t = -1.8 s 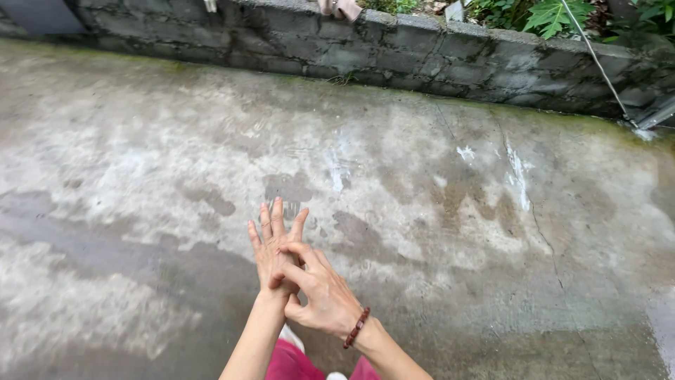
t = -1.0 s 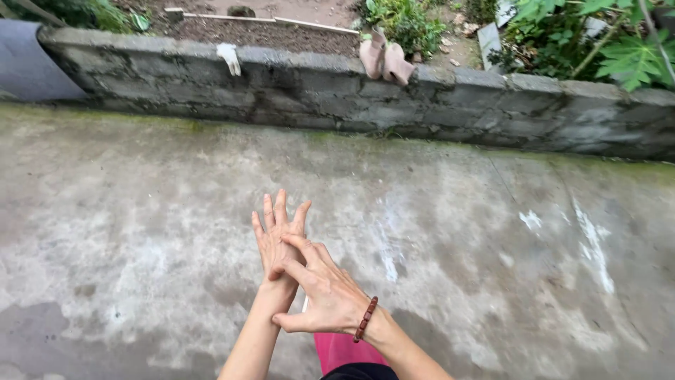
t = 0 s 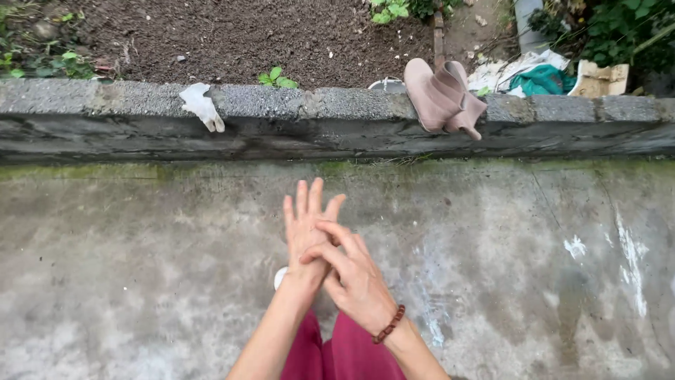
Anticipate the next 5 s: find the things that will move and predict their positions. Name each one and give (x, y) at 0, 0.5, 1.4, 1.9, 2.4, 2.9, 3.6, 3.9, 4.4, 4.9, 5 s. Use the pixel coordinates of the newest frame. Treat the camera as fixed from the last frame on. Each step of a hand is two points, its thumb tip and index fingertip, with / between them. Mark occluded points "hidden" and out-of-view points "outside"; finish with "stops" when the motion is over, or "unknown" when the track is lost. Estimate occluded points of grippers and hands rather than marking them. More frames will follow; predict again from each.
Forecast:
light gray bucket with a round tin inside: (388, 85) (388, 85) (388, 85) (388, 85) (388, 85) (383, 87) (341, 39) (328, 52) (336, 36) outside outside
left hand: (334, 227)/(335, 193) (320, 129)/(329, 104) (355, 96)/(345, 94) (348, 98)/(338, 79) (346, 91)/(341, 69) (346, 89)/(340, 69) (341, 86)/(336, 64) (325, 66)/(312, 42) (308, 50)/(299, 19) (323, 2)/outside outside
right hand: (327, 278)/(307, 262) (351, 157)/(342, 137) (357, 93)/(357, 80) (368, 109)/(381, 100) (373, 115)/(392, 111) (389, 105)/(395, 111) (368, 58)/(364, 64) (355, 60)/(352, 66) (361, 48)/(356, 55) outside outside

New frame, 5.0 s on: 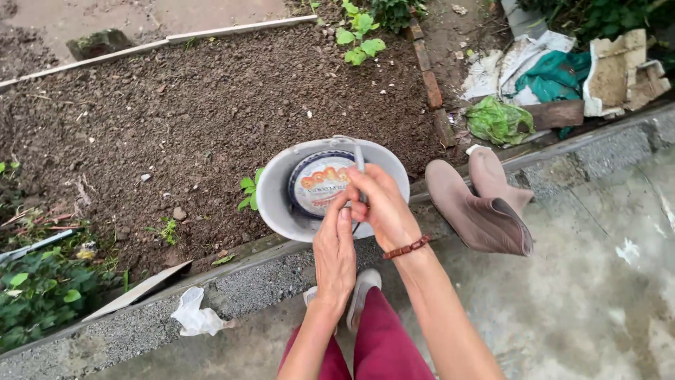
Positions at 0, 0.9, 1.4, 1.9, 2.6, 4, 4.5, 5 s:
light gray bucket with a round tin inside: (330, 190) (401, 374) outside outside outside outside outside outside
left hand: (342, 210)/(349, 194) outside/(386, 330) outside outside outside outside outside outside
right hand: (358, 169)/(353, 176) (432, 367)/(406, 363) outside outside outside outside outside outside

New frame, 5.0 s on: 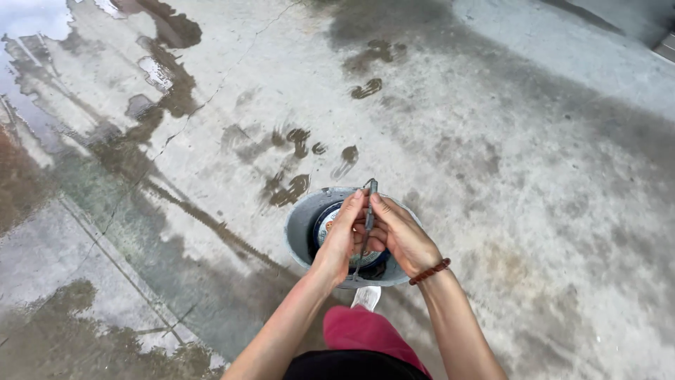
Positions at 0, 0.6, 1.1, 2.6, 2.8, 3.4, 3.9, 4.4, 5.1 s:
light gray bucket with a round tin inside: (354, 236) (422, 64) outside outside outside outside outside outside outside
left hand: (354, 194)/(371, 196) (422, 26)/(431, 43) outside outside outside outside outside outside outside
right hand: (377, 194)/(356, 200) (439, 30)/(421, 45) outside outside outside outside outside outside outside

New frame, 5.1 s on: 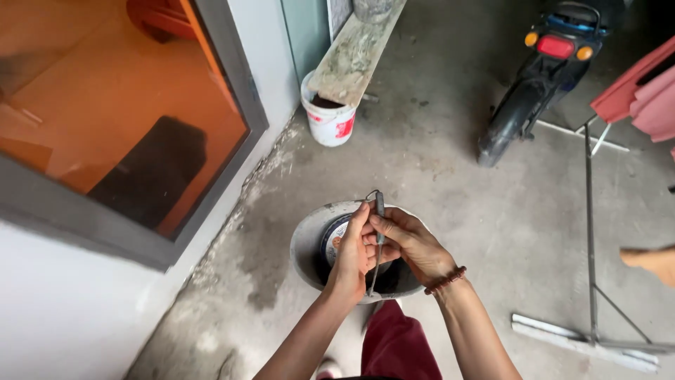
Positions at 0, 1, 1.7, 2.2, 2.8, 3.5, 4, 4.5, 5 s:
light gray bucket with a round tin inside: (359, 251) (419, 17) outside outside outside outside outside (358, 9) (357, 26)
left hand: (359, 206)/(385, 208) outside/(423, 9) outside outside outside outside outside (380, 21)/(366, 21) (378, 53)/(363, 66)
right hand: (376, 217)/(366, 219) outside/(418, 6) outside outside outside outside/(375, 1) outside (386, 15)/(384, 20) (382, 18)/(379, 25)

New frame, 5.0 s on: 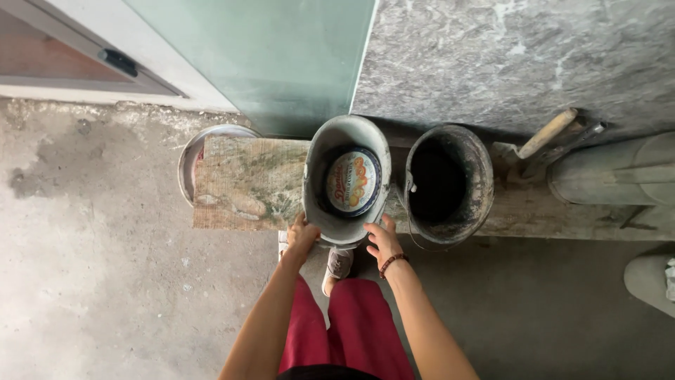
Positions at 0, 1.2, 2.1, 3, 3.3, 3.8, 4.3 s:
light gray bucket with a round tin inside: (347, 180) (361, 185) (342, 214) hidden hidden hidden hidden
left hand: (317, 231)/(300, 208) (332, 240)/(317, 214) (299, 224)/(278, 197) outside outside outside outside
right hand: (366, 223)/(383, 213) (371, 229)/(385, 220) (295, 198)/(275, 195) outside outside outside outside

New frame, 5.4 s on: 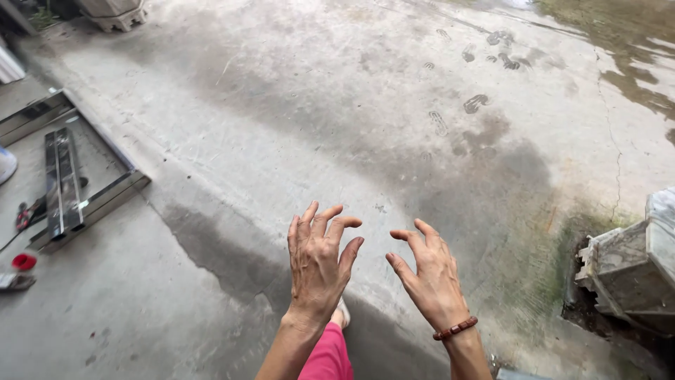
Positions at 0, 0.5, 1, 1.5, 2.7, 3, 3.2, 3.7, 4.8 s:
left hand: (360, 242)/(356, 224) (378, 70)/(370, 68) (399, 17)/(397, 12) outside outside outside outside outside outside
right hand: (390, 257)/(396, 234) (397, 97)/(403, 86) (408, 32)/(414, 26) outside outside outside outside outside outside

